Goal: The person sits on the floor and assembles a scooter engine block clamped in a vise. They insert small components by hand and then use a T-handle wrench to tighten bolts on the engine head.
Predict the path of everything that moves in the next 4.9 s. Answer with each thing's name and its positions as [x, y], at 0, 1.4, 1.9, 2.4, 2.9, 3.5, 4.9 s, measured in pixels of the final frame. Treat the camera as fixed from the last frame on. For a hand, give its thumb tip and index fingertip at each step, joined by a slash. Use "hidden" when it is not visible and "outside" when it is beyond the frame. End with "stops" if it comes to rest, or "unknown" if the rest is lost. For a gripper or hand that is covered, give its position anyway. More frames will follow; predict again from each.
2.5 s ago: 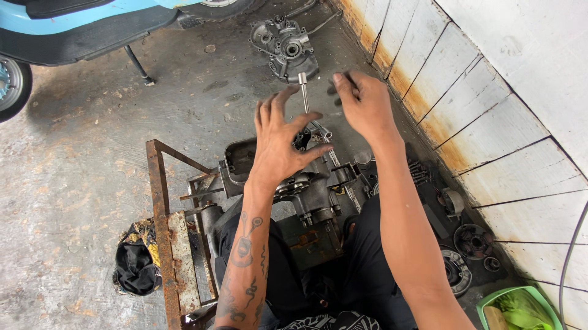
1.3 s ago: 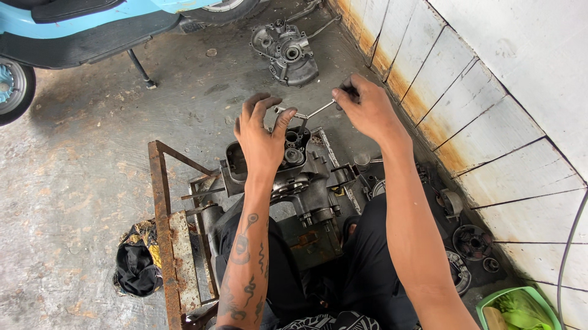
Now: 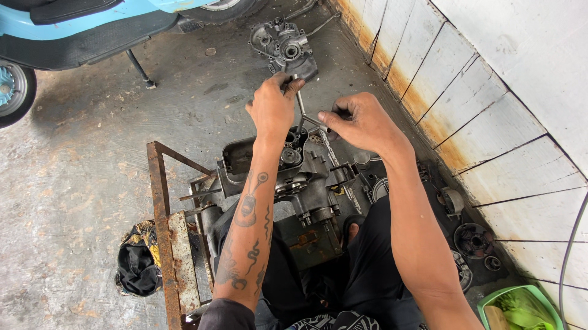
Y-shaped chrome socket wrench: [304, 116] [309, 106] [264, 129] [270, 134] [274, 135] stops
left hand: [300, 78]/[292, 84] [279, 112]/[280, 102] [245, 124]/[249, 111] [252, 127]/[255, 122] [254, 127]/[257, 118] [265, 100]/[261, 82] [285, 160]/[279, 149]
right hand: [327, 116]/[337, 128] [319, 116]/[311, 113] [284, 126]/[280, 119] [290, 119]/[288, 122] [294, 114]/[287, 112] [282, 153]/[270, 149] [283, 100]/[276, 102]

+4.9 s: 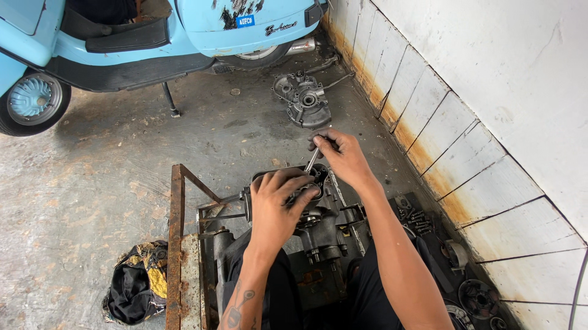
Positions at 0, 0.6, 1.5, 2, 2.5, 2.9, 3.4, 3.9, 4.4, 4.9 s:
Y-shaped chrome socket wrench: [308, 171] [309, 169] [309, 170] [308, 171] [308, 170] [309, 171] [308, 170] [309, 173] [307, 174] [322, 173]
left hand: [318, 190]/[313, 180] [286, 156]/[288, 152] [285, 146]/[289, 143] [286, 141]/[289, 140] [287, 137]/[290, 136] [289, 133]/[292, 132] [289, 133]/[293, 133] [291, 135]/[300, 139] [289, 138]/[298, 144] [302, 152]/[311, 149]
right hand: [317, 139]/[310, 140] [338, 156]/[331, 159] [338, 169]/[336, 177] [337, 171]/[340, 192] [338, 174]/[343, 198] [329, 177]/[336, 203] [330, 180]/[337, 204] [326, 181]/[328, 201] [320, 179]/[337, 204] [350, 166]/[350, 190]

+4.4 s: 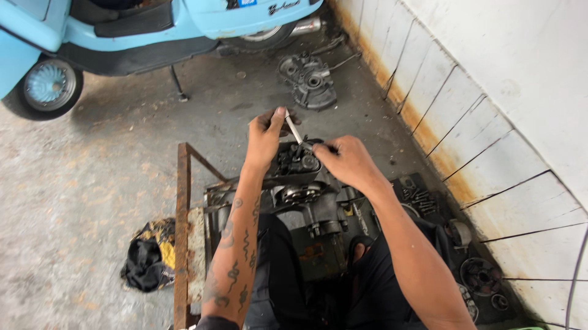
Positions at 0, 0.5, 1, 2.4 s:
Y-shaped chrome socket wrench: [301, 143] [312, 137] [331, 176] [297, 288]
left hand: [283, 106]/[293, 114] [289, 113]/[299, 112] [338, 172]/[343, 156] [291, 293]/[297, 304]
right hand: [313, 147]/[329, 171] [341, 132]/[341, 156] [328, 183]/[333, 185] [302, 297]/[298, 286]

